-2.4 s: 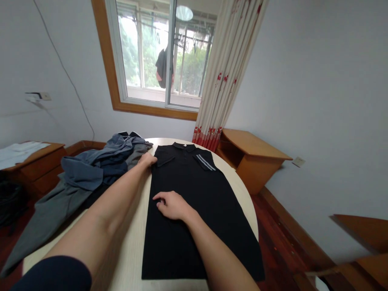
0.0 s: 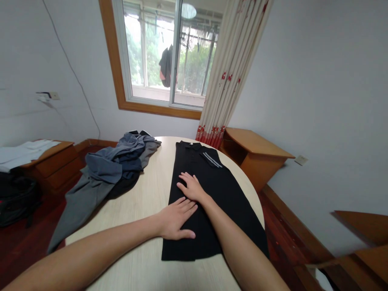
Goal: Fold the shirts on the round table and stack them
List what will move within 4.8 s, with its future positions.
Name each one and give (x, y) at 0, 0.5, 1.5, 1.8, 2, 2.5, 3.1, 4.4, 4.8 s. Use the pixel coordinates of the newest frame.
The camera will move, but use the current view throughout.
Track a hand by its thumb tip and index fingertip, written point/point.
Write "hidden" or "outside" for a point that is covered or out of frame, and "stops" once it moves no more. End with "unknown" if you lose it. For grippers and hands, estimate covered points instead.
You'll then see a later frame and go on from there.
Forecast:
black polo shirt: (205, 194) (202, 186) (196, 180) (193, 182) (195, 182) (197, 182) (190, 182) (185, 197) (184, 193)
left hand: (197, 239)/(200, 207) (197, 239)/(201, 206) (188, 217)/(192, 194) (188, 218)/(191, 195) (189, 227)/(196, 203) (189, 239)/(198, 211) (188, 223)/(195, 209) (192, 242)/(200, 226) (192, 240)/(198, 237)
right hand: (179, 182)/(178, 176) (174, 161)/(180, 155) (175, 155)/(175, 153) (191, 173)/(189, 169) (212, 183)/(212, 178) (231, 196)/(233, 197) (205, 212)/(207, 210) (212, 161)/(212, 162) (211, 158)/(209, 161)

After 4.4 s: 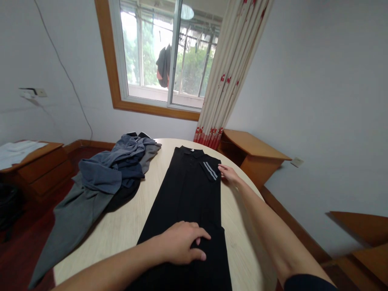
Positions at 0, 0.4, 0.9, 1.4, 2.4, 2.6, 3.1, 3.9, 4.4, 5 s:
black polo shirt: (191, 206) (190, 201) (189, 201) (188, 199) (188, 195) (189, 190) (191, 192) stops
left hand: (206, 262)/(211, 241) (206, 260)/(211, 255) (193, 265)/(203, 255) (183, 258)/(195, 251) (191, 217)/(192, 214) (187, 215)/(190, 207) (184, 214)/(187, 204) (193, 246)/(202, 243) (209, 253)/(209, 253) (187, 212)/(187, 197)
right hand: (216, 166)/(215, 166) (215, 162)/(213, 165) (204, 160)/(203, 164) (201, 160)/(201, 161) (194, 162)/(200, 157) (193, 158)/(198, 154) (198, 172)/(198, 164) (212, 224)/(206, 206) (215, 221)/(208, 208) (193, 203)/(193, 188)

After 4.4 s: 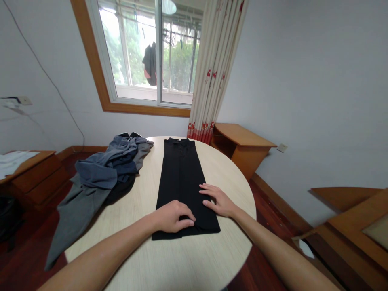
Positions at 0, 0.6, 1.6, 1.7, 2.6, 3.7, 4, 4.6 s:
black polo shirt: (182, 182) (183, 183) (183, 184) (182, 184) (185, 207) (178, 185) (179, 186) (179, 192)
left hand: (195, 225)/(196, 225) (179, 198)/(179, 186) (160, 193)/(169, 185) (159, 195)/(170, 187) (165, 207)/(164, 207) (152, 211)/(154, 209) (152, 212)/(154, 210) (146, 234)/(156, 229)
right hand: (203, 202)/(198, 193) (185, 190)/(185, 178) (205, 186)/(198, 178) (204, 190)/(198, 181) (207, 199)/(207, 205) (202, 189)/(202, 187) (202, 193)/(200, 193) (209, 207)/(206, 207)

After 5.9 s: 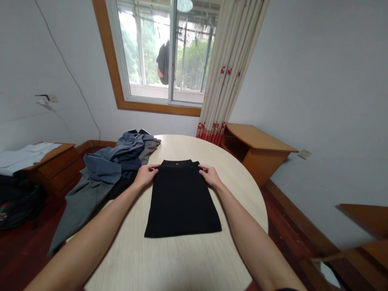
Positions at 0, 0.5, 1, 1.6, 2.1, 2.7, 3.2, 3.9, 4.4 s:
black polo shirt: (182, 197) (181, 196) (180, 198) (181, 196) (181, 194) (181, 193) (182, 170) stops
left hand: (160, 168)/(160, 165) (163, 159)/(162, 157) (159, 169)/(160, 163) (173, 181)/(171, 170) (168, 175)/(162, 166) (154, 201)/(159, 186) (161, 173)/(160, 171) (159, 182)/(157, 180) (159, 188)/(157, 189)
right hand: (198, 170)/(197, 165) (198, 169)/(195, 163) (196, 170)/(195, 163) (187, 178)/(187, 168) (193, 172)/(197, 166) (203, 192)/(204, 181) (202, 171)/(204, 169) (204, 183)/(207, 181) (204, 191)/(207, 190)

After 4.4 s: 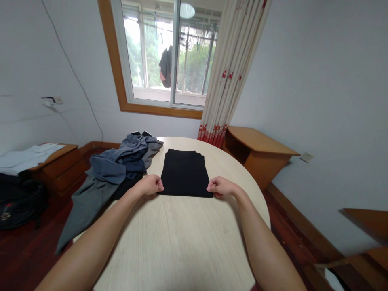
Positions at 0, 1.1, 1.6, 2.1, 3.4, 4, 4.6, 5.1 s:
black polo shirt: (185, 174) (185, 195) (186, 216) stops
left hand: (162, 190)/(160, 190) (166, 193)/(157, 193) (168, 174)/(158, 182) unknown
right hand: (206, 193)/(210, 192) (204, 189)/(207, 186) (202, 176)/(203, 181) (201, 175)/(203, 177) (197, 179)/(197, 177) (195, 177)/(194, 176) (198, 169)/(195, 175) (201, 166)/(202, 174)

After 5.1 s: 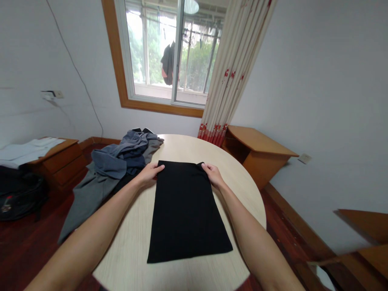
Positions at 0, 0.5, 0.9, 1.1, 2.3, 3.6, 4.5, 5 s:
black polo shirt: (186, 209) (186, 210) (186, 209) (185, 209) (187, 207) (186, 204) (183, 186) (183, 187)
left hand: (168, 167)/(165, 171) (167, 169)/(165, 166) (167, 168)/(159, 168) (166, 169)/(160, 164) (180, 180)/(180, 171) (180, 191)/(172, 178) (187, 190)/(187, 179) (184, 206)/(185, 190)
right hand: (201, 164)/(202, 171) (198, 171)/(200, 171) (199, 169)/(201, 170) (200, 170)/(201, 167) (188, 176)/(187, 166) (206, 187)/(205, 180) (187, 186)/(184, 177) (192, 191)/(194, 181)

